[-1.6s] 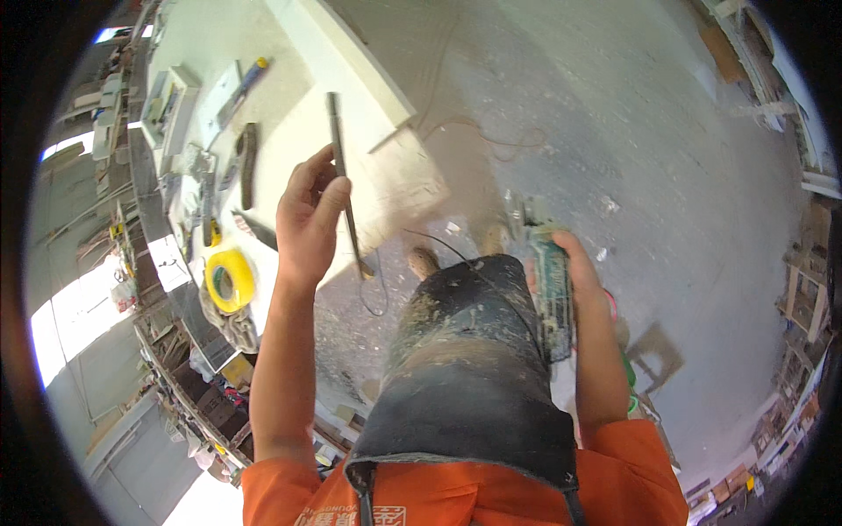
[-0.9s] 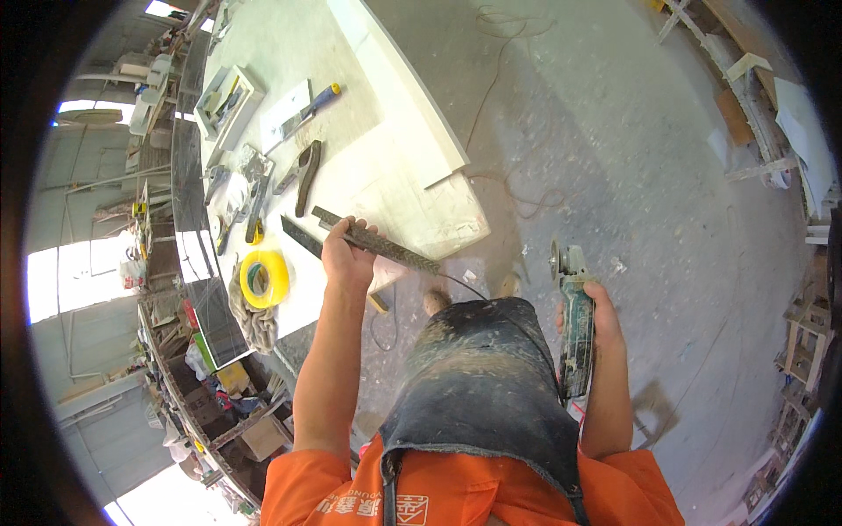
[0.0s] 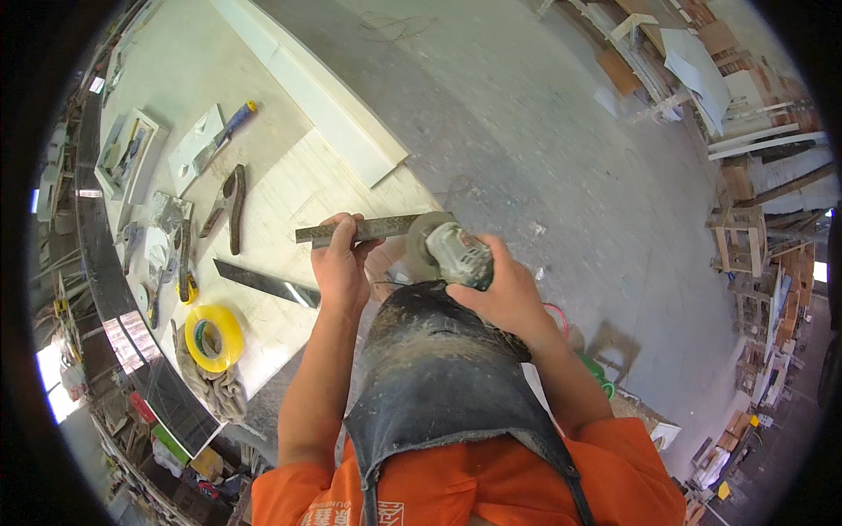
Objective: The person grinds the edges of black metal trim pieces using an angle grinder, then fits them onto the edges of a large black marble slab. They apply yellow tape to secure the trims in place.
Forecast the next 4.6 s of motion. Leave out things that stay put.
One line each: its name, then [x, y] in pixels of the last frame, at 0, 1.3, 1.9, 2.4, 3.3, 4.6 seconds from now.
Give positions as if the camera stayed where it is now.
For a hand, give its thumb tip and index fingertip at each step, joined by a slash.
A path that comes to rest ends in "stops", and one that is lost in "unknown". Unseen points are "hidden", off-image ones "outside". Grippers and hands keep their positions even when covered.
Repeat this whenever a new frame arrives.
angle grinder: [457, 256] [465, 252] [477, 254] [471, 257] [411, 256] [301, 229]
long dusty black trim strip: [371, 227] [365, 231] [372, 231] [369, 229] [294, 380] [303, 471]
left hand: [347, 220]/[350, 216] [341, 225]/[343, 218] [340, 225]/[343, 220] [335, 221]/[338, 215] [231, 365]/[235, 365] [267, 461]/[270, 456]
right hand: [452, 289]/[479, 236] [456, 286]/[487, 238] [465, 284]/[496, 241] [462, 287]/[492, 244] [441, 247]/[412, 251] [357, 276]/[342, 233]

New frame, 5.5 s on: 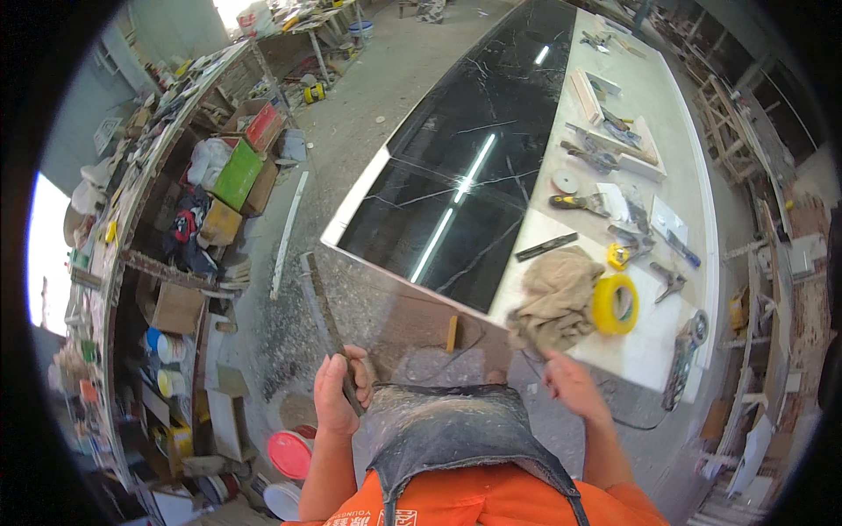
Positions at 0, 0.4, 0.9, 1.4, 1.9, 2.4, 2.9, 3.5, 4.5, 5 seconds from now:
long dusty black trim strip: [329, 329] [253, 292] [281, 210] [428, 138] [490, 177] [509, 185] [486, 224] stops
glossy black mitered trim strip: [535, 355] [483, 319] [411, 268] [345, 220] [336, 293] [391, 242] [439, 162] [479, 119] hidden hidden
large black marble slab: [476, 138] [476, 138] [476, 138] [476, 138] [476, 138] [476, 138] [476, 138] [476, 138] [529, 74] [531, 80]
left hand: [335, 358]/[356, 354] [226, 287]/[245, 294] [258, 187]/[269, 200] [399, 123]/[396, 129] [476, 139]/[485, 131] [479, 129]/[491, 120] [485, 67]/[482, 57] [496, 55]/[493, 46] [515, 36]/[522, 34] [518, 37]/[524, 36]
right hand: [544, 371]/[536, 359] [414, 446]/[406, 425] [337, 324]/[336, 315] [323, 237]/[340, 232] [343, 280]/[348, 290] [366, 232]/[370, 244] [416, 160]/[421, 170] [463, 117]/[483, 120] [465, 66]/[484, 75] [465, 66]/[485, 79]

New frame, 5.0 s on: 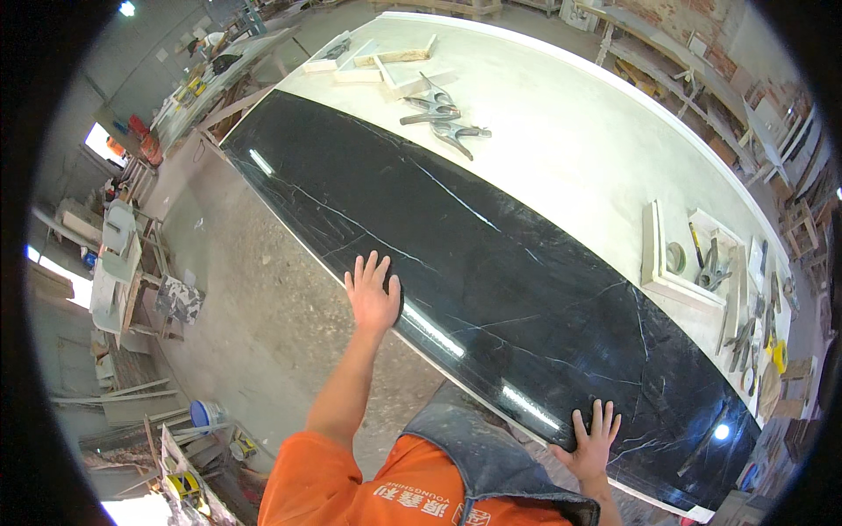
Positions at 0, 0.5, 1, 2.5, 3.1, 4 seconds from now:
glossy black mitered trim strip: hidden hidden hidden hidden [622, 380] [738, 487]
large black marble slab: [487, 283] [604, 347] [714, 483] stops
left hand: [394, 278]/[385, 257] [367, 253]/[360, 235] [494, 309]/[489, 284] [684, 413]/[685, 393] [633, 366]/[610, 370] [732, 510]/[739, 502]
right hand: [549, 445]/[578, 414] [537, 425]/[561, 387] [606, 465]/[630, 455] [705, 507]/[707, 502] [722, 496]/[723, 491] [745, 482]/[731, 489]

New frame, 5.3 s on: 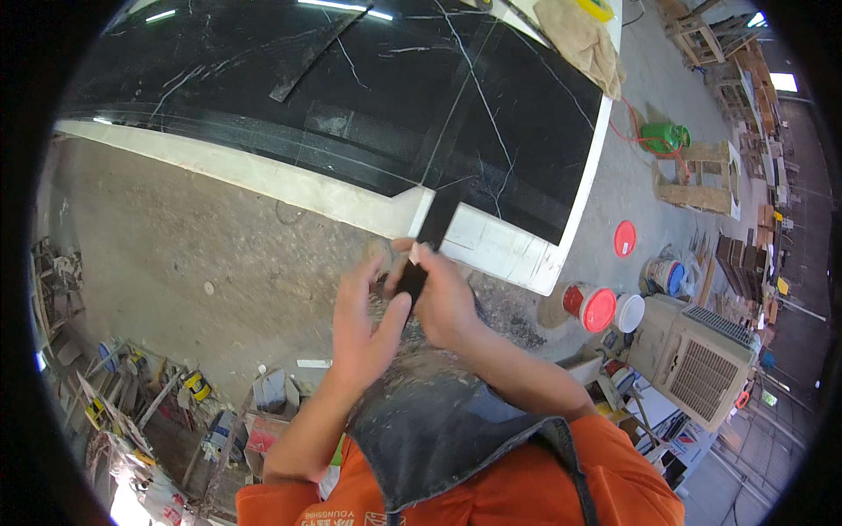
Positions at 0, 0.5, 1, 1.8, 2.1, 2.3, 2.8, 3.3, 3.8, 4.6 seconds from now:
glossy black mitered trim strip: [426, 247] [398, 231] [393, 231] [391, 230] [391, 230] [391, 230] [454, 273] [478, 239] [478, 233] [482, 230]
left hand: [401, 300]/[376, 255] [406, 248]/[383, 218] [400, 243]/[380, 212] [398, 242]/[380, 209] [397, 242]/[380, 208] [396, 241]/[378, 207] [431, 234]/[422, 240] [423, 217]/[412, 227] [423, 214]/[398, 213] [424, 218]/[399, 199]
right hand: [426, 245]/[396, 244] [390, 262]/[367, 264] [384, 260]/[358, 264] [381, 258]/[356, 258] [380, 256]/[355, 255] [379, 258]/[355, 257] [472, 308]/[460, 302] [542, 264]/[543, 252] [535, 268]/[544, 250] [533, 267]/[547, 249]

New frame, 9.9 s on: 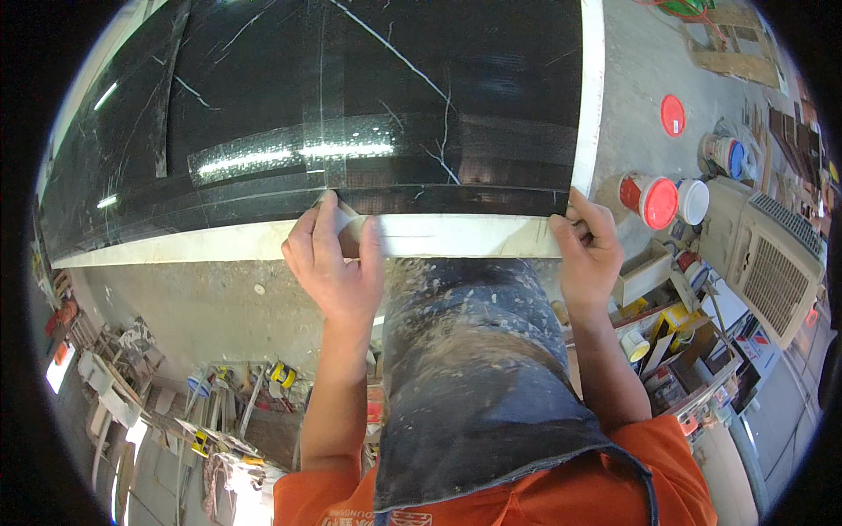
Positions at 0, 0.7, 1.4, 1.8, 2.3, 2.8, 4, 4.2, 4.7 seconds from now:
long dusty black trim strip: [167, 91] [167, 91] [167, 91] [167, 91] [167, 91] [167, 91] [189, 50] [183, 59] [168, 96]
left hand: [373, 222]/[331, 194] [372, 221]/[331, 194] [365, 223]/[325, 195] [371, 222]/[331, 194] [370, 221]/[331, 192] [364, 221]/[326, 194] [193, 83]/[177, 83] [187, 85]/[168, 84] [340, 316]/[326, 314]
right hand: [552, 223]/[570, 190] [551, 222]/[570, 189] [547, 223]/[564, 190] [553, 222]/[568, 190] [551, 223]/[569, 190] [546, 225]/[562, 189] [625, 249]/[635, 227] [629, 236]/[636, 213] unknown

